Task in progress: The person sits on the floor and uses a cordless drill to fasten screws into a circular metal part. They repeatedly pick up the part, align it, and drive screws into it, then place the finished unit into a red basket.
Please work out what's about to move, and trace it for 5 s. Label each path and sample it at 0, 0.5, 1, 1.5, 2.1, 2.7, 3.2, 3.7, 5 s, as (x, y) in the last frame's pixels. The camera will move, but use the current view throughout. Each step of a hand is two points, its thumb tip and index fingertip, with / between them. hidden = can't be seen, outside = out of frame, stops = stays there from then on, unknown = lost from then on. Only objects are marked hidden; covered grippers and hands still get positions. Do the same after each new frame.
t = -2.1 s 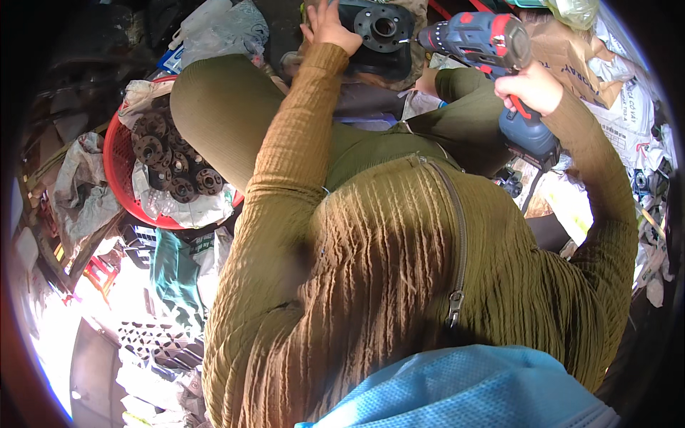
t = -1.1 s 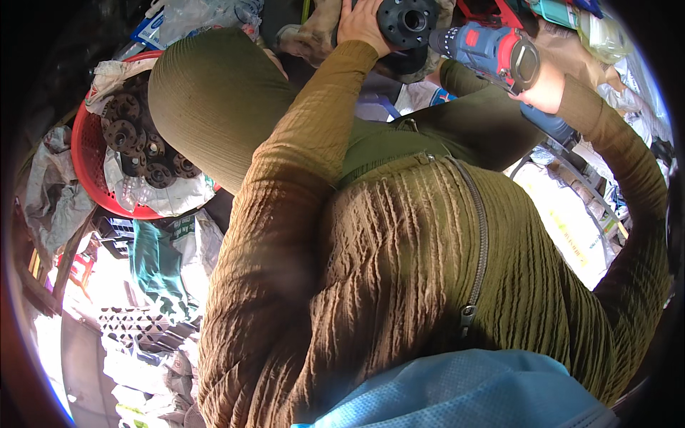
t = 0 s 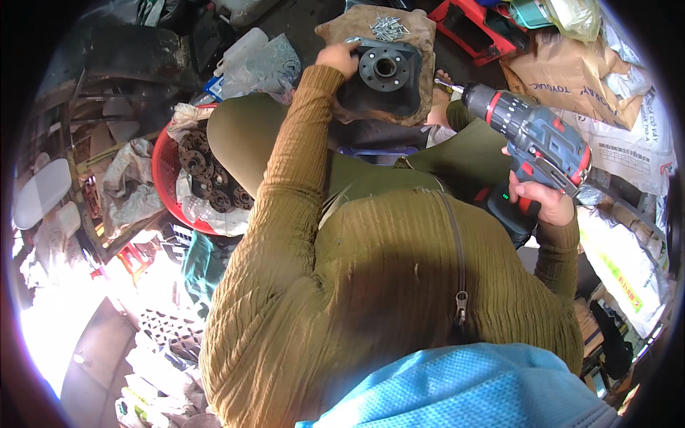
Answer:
blue and red cordless drill: (538, 139) (537, 140) (536, 132) (532, 136) (526, 117) (435, 55) (425, 50) (421, 57) (454, 192)
black housing with round flange attached: (382, 77) (397, 82) (397, 82) (397, 82) (397, 82) (391, 73) (402, 76) (413, 75) (393, 73)
left hand: (363, 59)/(358, 41) (367, 27)/(364, 24) (400, 30)/(406, 37) (403, 48)/(414, 53) (388, 47)/(399, 49) (401, 88)/(369, 45) (406, 88)/(378, 49) (400, 74)/(386, 50) (403, 101)/(388, 56)
right hand: (522, 187)/(511, 151) (522, 189)/(514, 156) (512, 178)/(503, 142) (499, 180)/(498, 163) (503, 166)/(497, 139) (451, 98)/(449, 95) (450, 87)/(445, 80) (445, 90)/(445, 83) (469, 220)/(463, 192)

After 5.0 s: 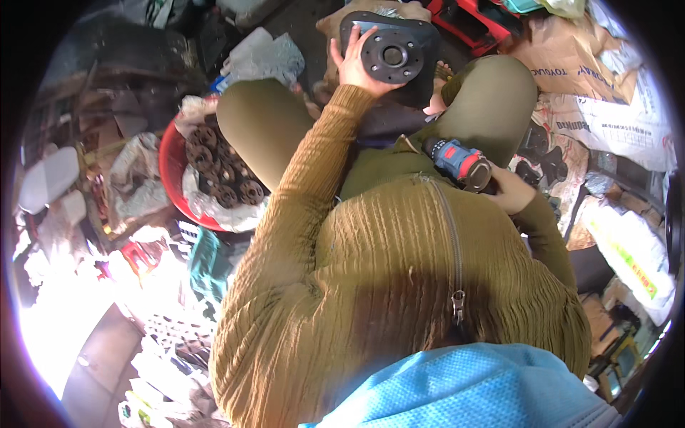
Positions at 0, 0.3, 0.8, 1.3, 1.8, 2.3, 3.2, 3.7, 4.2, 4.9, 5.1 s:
blue and red cordless drill: (460, 164) (469, 144) stops
black housing with round flange attached: (392, 56) (504, 32) (539, 171) (535, 183) hidden hidden hidden hidden hidden hidden hidden
black plastic housing: hidden hidden hidden hidden hidden outside (383, 17) (386, 75) (394, 63) (380, 64) (380, 64)
left hand: (403, 80)/(386, 38) (498, 65)/outside (315, 58)/(311, 18) (283, 59)/(275, 31) (256, 35)/(245, 27) (313, 73)/(307, 52) (338, 46)/(314, 12) (381, 75)/(382, 54) (385, 50)/(373, 21) (250, 110)/(251, 120) (246, 118)/(243, 132)
right hand: (477, 191)/(469, 164) (540, 93)/(536, 64) (543, 178)/(540, 175) (523, 163)/(521, 162) (506, 34)/(498, 19) outside outside (412, 63)/(420, 63) (418, 25)/(419, 18) (409, 16)/(402, 13) (403, 15)/(396, 13)

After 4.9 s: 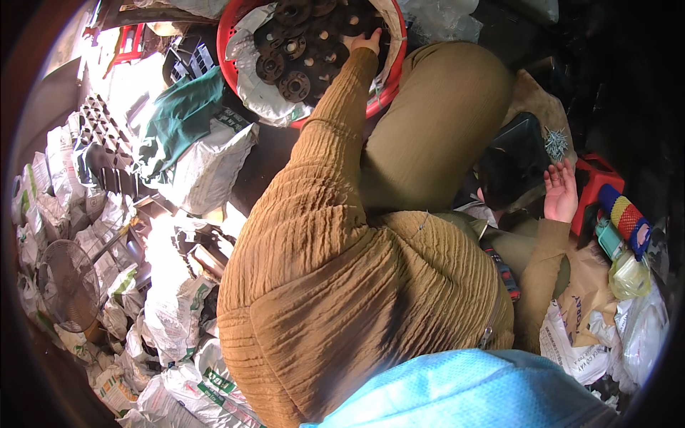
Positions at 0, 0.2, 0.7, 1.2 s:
round black flange with holes: (351, 26) (352, 26) (591, 150) (499, 177)
left hand: (378, 29)/(364, 33) (369, 32)/(349, 35) (579, 153)/(598, 130) (507, 164)/(505, 152)
right hand: (567, 172)/(565, 159) (567, 168)/(565, 156) (567, 192)/(569, 169) (516, 188)/(514, 176)

